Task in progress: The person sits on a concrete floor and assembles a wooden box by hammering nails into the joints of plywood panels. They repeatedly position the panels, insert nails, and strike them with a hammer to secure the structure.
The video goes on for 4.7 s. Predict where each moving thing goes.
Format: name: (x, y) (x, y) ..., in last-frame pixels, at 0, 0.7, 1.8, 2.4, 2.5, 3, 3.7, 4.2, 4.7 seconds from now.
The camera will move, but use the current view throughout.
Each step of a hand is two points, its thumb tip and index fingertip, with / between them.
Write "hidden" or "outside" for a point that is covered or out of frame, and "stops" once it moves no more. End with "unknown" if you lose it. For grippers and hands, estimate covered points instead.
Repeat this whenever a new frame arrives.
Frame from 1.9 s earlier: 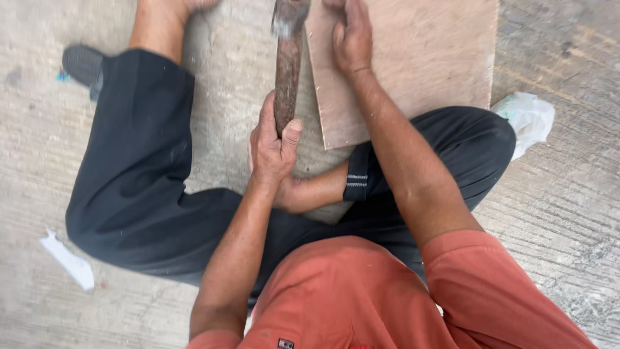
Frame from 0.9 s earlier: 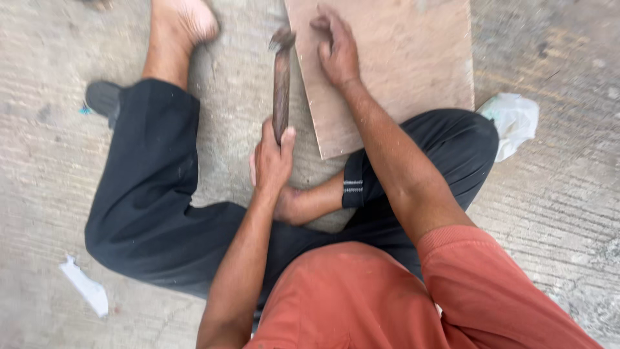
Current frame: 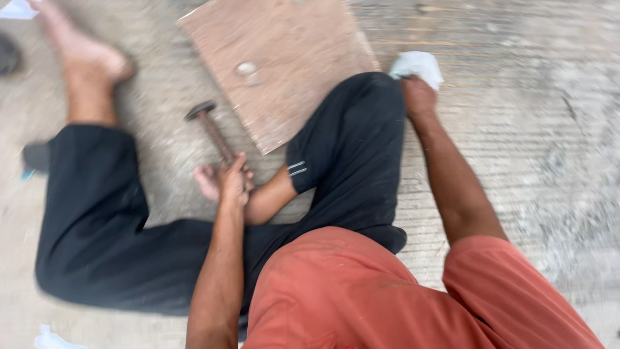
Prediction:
hammer with wooden handle: (220, 142) (220, 141) (221, 139) (217, 132) (211, 126) (200, 131) stops
shallow plywood box: (279, 63) (279, 63) (279, 63) (279, 63) (279, 63) (275, 52) (227, 23) (256, 58) (293, 79)
small metal nail: hidden (437, 88) hidden (245, 66) hidden hidden hidden hidden hidden
left hand: (244, 153)/(239, 155) (239, 151)/(236, 153) (234, 146)/(236, 147) (236, 142)/(233, 144) (230, 141)/(225, 142) (258, 135)/(236, 122) (222, 169)/(174, 139) (290, 230)/(271, 211) (317, 232)/(307, 220)
right hand: (397, 85)/(398, 85) (424, 79)/(424, 79) (303, 53)/(301, 49) (246, 68)/(242, 62) (260, 52)/(255, 47) (331, 7)/(338, 7) outside (306, 49)/(300, 48) (312, 50)/(293, 46)

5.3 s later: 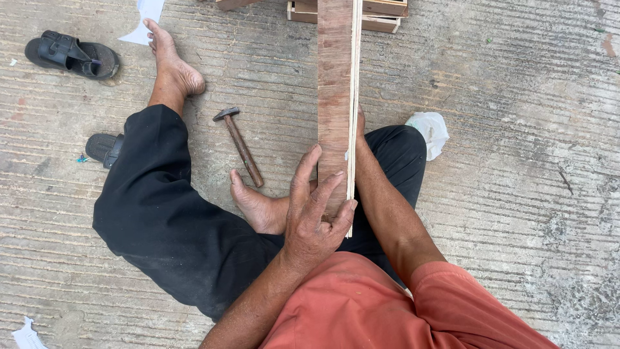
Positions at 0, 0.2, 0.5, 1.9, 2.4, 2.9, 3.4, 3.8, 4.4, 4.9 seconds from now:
hammer with wooden handle: (241, 146) (241, 146) (241, 146) (241, 146) (241, 135) (248, 123) (255, 125) (249, 117) (237, 103) (237, 117)
shallow plywood box: (339, 105) (346, 108) (332, 89) (316, 95) stops
left hand: (352, 206)/(341, 175) (355, 203)/(339, 168) (309, 166)/(290, 131) (260, 153)/(231, 133) (255, 143)/(234, 136) (260, 148)/(240, 136) (262, 149)/(247, 140) (256, 142)/(241, 131) (247, 135)/(229, 122) (249, 135)/(229, 120)
right hand: (348, 95)/(334, 92) (349, 95)/(338, 93) (364, 74)/(363, 73) (258, 101)/(257, 98) (259, 102)/(258, 99) (261, 107)/(257, 92) (264, 108)/(259, 85) (266, 106)/(262, 79) (278, 100)/(271, 73) (277, 99)/(269, 74)

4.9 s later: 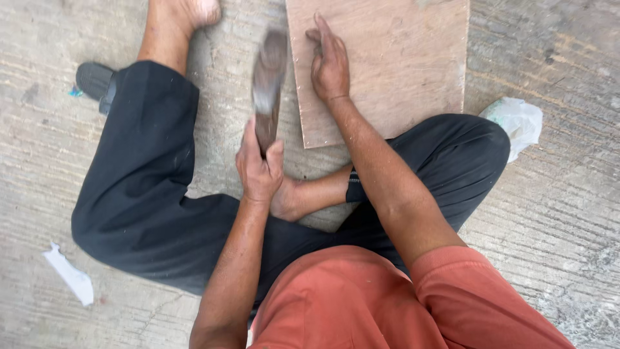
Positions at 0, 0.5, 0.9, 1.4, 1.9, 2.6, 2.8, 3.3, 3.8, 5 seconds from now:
hammer with wooden handle: (266, 102) (282, 99) (288, 89) (287, 96) (240, 93) stops
shallow plywood box: (380, 58) (380, 58) (380, 58) (380, 58) (361, 48) (417, 37) (452, 112) (439, 160) (420, 160) (436, 156)
left hand: (280, 131)/(255, 104) (286, 134)/(267, 115) (289, 132)/(270, 114) (288, 133)/(271, 116) (298, 119)/(283, 103) (345, 242)/(330, 218) (372, 288)/(366, 287) (386, 300)/(384, 288) (373, 300)/(360, 249) (369, 282)/(365, 242)
right hand: (322, 52)/(318, 15) (326, 56)/(321, 16) (326, 55)/(323, 15) (323, 53)/(323, 10) (426, 49)/(470, 38) (433, 30)/(398, 18) (440, 56)/(406, 43) (439, 95)/(408, 83) (426, 87)/(397, 77) (450, 103)/(423, 90)

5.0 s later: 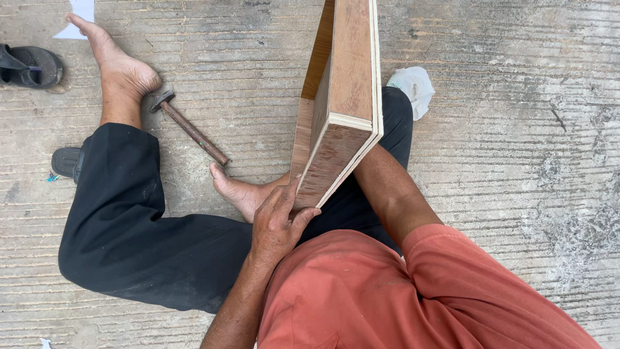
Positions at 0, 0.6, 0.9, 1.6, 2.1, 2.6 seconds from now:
shallow plywood box: (339, 107) (339, 102) (344, 114) (319, 99) (326, 82) (316, 91)
left hand: (320, 213)/(298, 175) (320, 220)/(303, 187) (322, 227)/(311, 195) (320, 214)/(306, 188) (326, 202)/(309, 171) (321, 205)/(303, 178)
right hand: (343, 76)/(322, 76) (348, 93)/(329, 94) (350, 98)/(333, 100) (327, 51)/(309, 52) (356, 19)/(330, 12) (338, 38)/(335, 27)

